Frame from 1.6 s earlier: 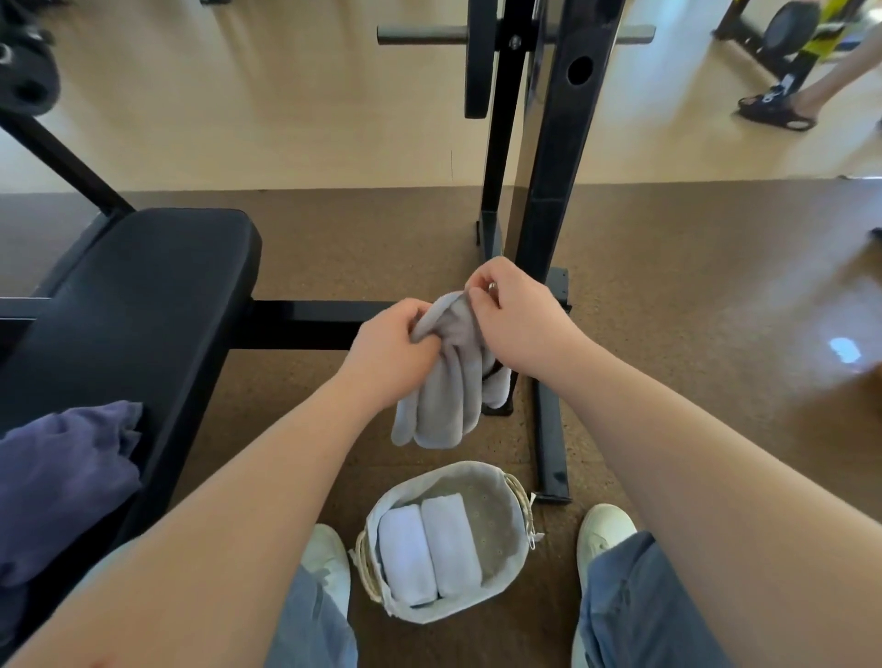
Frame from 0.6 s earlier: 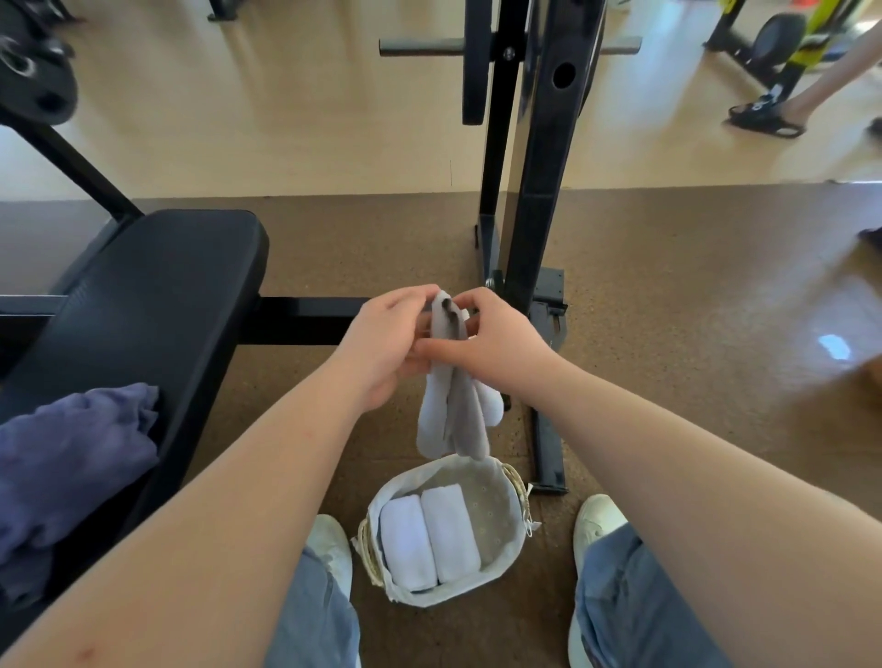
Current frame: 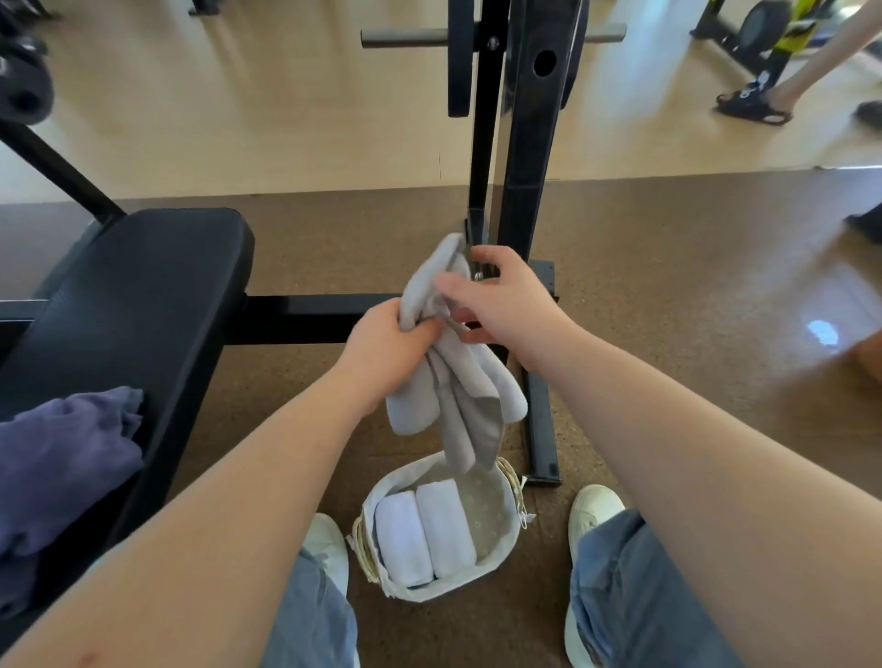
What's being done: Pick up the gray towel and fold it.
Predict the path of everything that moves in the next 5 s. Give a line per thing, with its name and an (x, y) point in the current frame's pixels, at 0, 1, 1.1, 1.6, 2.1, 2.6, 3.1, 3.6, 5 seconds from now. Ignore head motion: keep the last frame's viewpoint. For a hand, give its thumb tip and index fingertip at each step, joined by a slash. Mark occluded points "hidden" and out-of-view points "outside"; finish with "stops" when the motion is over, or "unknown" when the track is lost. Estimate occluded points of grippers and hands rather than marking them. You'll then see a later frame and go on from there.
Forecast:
gray towel: (452, 358) (440, 361) (441, 365) (445, 350) (429, 352) (440, 356) (424, 377) (443, 383) (429, 393)
left hand: (438, 314)/(438, 320) (431, 302)/(422, 264) (431, 300)/(411, 276) (429, 288)/(436, 315) (403, 272)/(414, 316) (422, 285)/(451, 306) (413, 285)/(410, 285) (433, 299)/(438, 295) (424, 306)/(432, 289)
right hand: (439, 278)/(469, 248) (440, 315)/(432, 291) (439, 314)/(442, 284) (452, 315)/(439, 294) (426, 308)/(436, 312) (450, 313)/(445, 323) (441, 298)/(441, 305) (441, 291)/(437, 300) (430, 305)/(428, 301)

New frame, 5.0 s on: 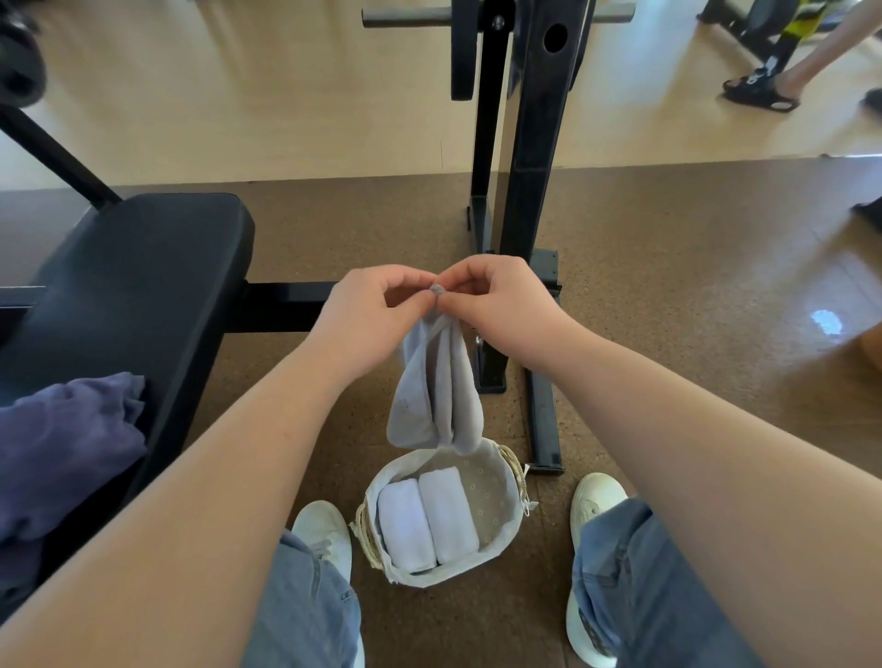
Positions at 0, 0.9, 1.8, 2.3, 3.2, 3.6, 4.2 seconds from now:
gray towel: (436, 379) (405, 381) (363, 435) (365, 430) (355, 421) (351, 428) (362, 400)
left hand: (431, 290)/(439, 273) (380, 291)/(392, 286) (324, 327)/(334, 318) (347, 338)/(359, 334) (308, 317)/(321, 311) (273, 309)/(279, 300) (302, 312)/(319, 305)
right hand: (437, 290)/(434, 286) (429, 359)/(434, 360) (372, 428)/(370, 418) (368, 430)/(368, 415) (392, 431)/(399, 429) (415, 474)/(426, 455) (419, 466)/(421, 447)

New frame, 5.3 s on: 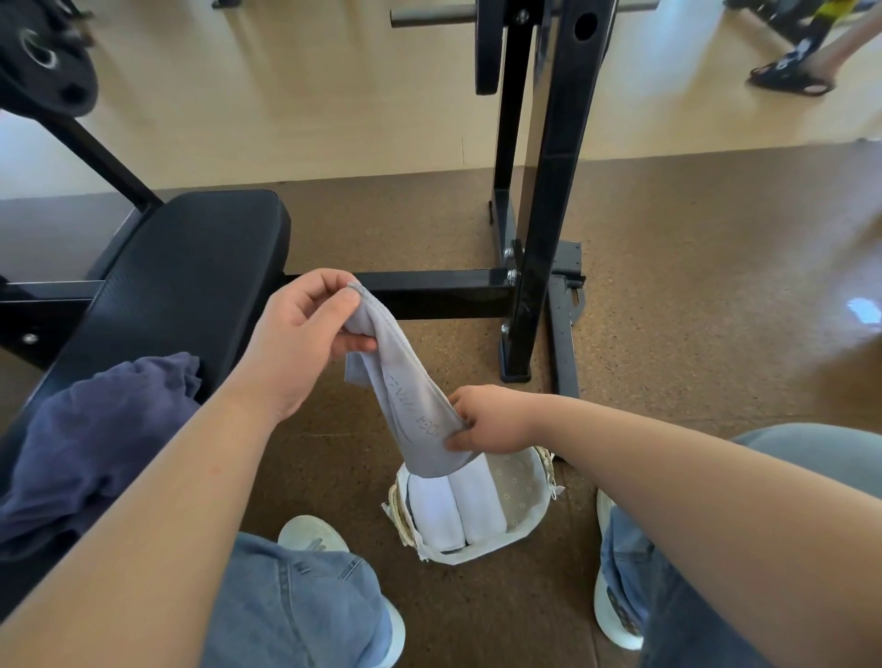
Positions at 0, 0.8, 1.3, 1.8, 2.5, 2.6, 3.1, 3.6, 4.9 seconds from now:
gray towel: (405, 386) (423, 360) (399, 416) (402, 391) (407, 399) (407, 394) (407, 393) (407, 388) (456, 403)
left hand: (351, 291)/(367, 287) (383, 332)/(375, 323) (405, 342)/(414, 333) (397, 331)/(407, 336) (414, 328)/(427, 330) (407, 321)/(421, 326) (403, 325)/(423, 314) (397, 318)/(414, 320) (302, 371)/(296, 363)
right hand: (444, 441)/(449, 434) (468, 333)/(450, 330) (427, 365)/(416, 363) (449, 341)/(440, 345) (425, 328)/(425, 311) (425, 323)/(423, 311) (418, 317)/(416, 311) (428, 307)/(426, 307) (634, 277)/(613, 279)

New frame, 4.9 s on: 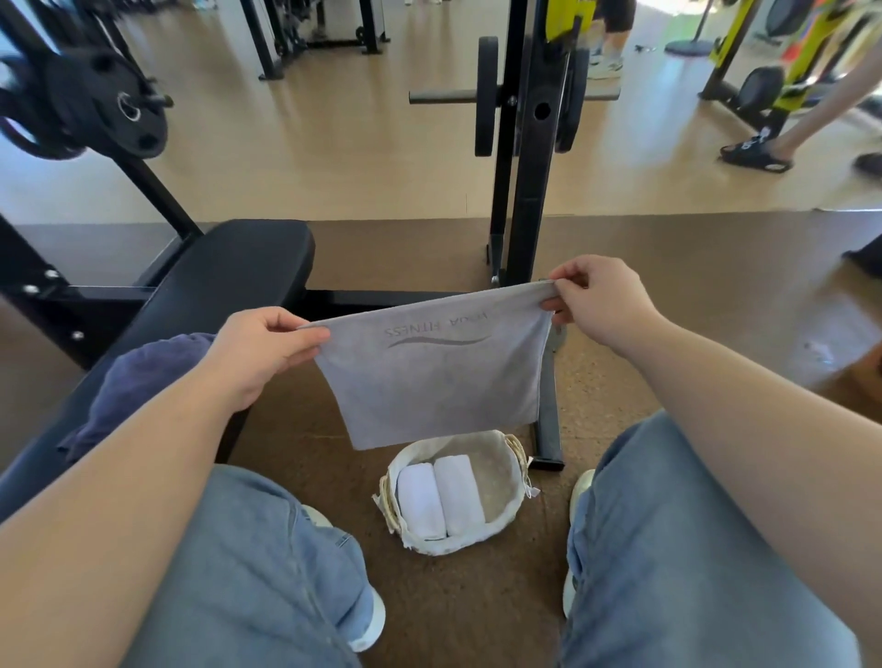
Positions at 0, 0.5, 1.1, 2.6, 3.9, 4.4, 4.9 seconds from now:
gray towel: (436, 364) (433, 369) (418, 381) (420, 393) (424, 381) (412, 363) (433, 373)
left hand: (323, 332)/(319, 328) (316, 323)/(313, 322) (382, 333)/(380, 334) (364, 362)/(364, 354) (375, 351)/(361, 335) (380, 364)/(375, 323) (353, 329)/(352, 356)
right hand: (567, 277)/(552, 278) (546, 307)/(533, 311) (446, 317)/(436, 314) (435, 336)/(415, 313) (463, 334)/(463, 306) (457, 355)/(429, 323) (478, 338)/(454, 331)

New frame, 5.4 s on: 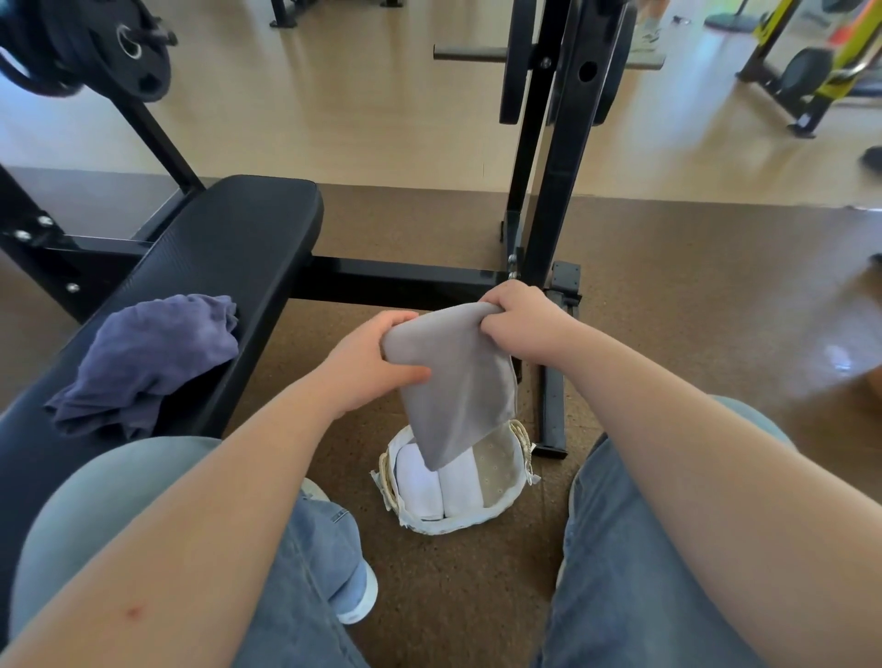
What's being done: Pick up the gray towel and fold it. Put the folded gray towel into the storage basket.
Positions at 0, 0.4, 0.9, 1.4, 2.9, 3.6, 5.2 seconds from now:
gray towel: (453, 377) (448, 359) (439, 359) (436, 356) (440, 312) (447, 320) (474, 420)
left hand: (430, 372)/(421, 318) (417, 348)/(410, 324) (380, 300)/(395, 294) (407, 346)/(400, 304) (386, 288)/(386, 280) (443, 347)/(437, 300) (454, 378)/(463, 395)
right hand: (494, 323)/(471, 333) (492, 321)/(467, 320) (479, 287)/(476, 280) (475, 328)/(456, 293) (477, 282)/(486, 266) (491, 282)/(480, 308) (483, 433)/(487, 416)

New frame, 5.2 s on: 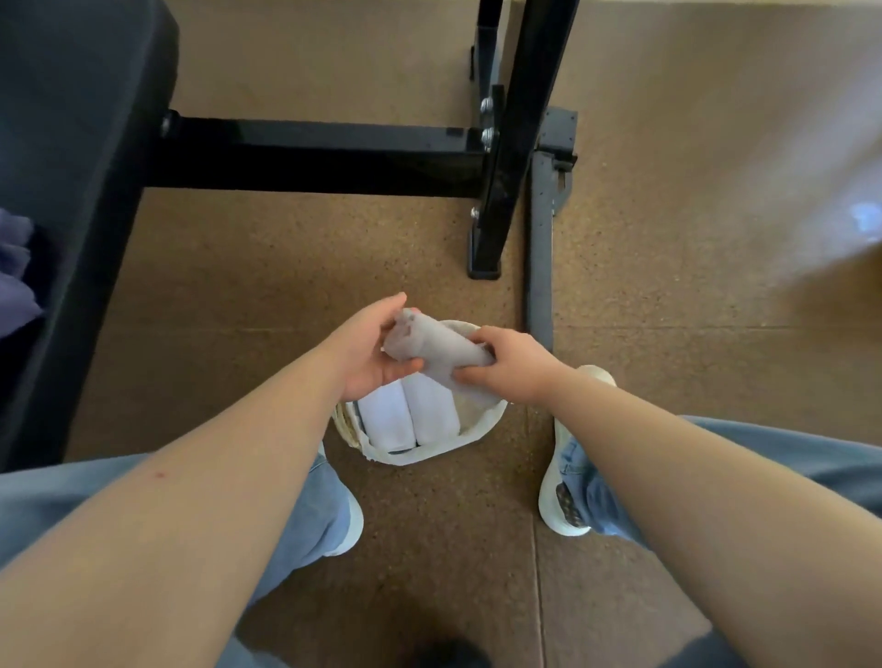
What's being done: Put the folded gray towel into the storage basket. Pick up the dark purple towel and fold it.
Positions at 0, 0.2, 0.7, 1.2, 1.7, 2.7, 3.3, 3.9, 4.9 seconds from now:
gray towel: (441, 353) (452, 363) (465, 373) (464, 374) (462, 364) (461, 362) (459, 375) (459, 375) hidden
dark purple towel: (14, 275) (14, 275) (14, 275) (14, 275) (14, 275) (14, 275) (14, 275) (14, 275) (138, 256)
left hand: (410, 302)/(425, 321) (447, 335)/(436, 330) (461, 346)/(463, 350) (457, 341)/(447, 361) (446, 375)/(453, 345) (444, 402)/(451, 340) (400, 379)/(419, 336) (266, 326)/(239, 245) outside
right hand: (453, 373)/(458, 345) (457, 371)/(463, 370) (473, 381)/(483, 374) (464, 383)/(477, 381) (463, 380)/(463, 349) (459, 386)/(462, 378) (467, 393)/(454, 353) (334, 319)/(297, 242) outside

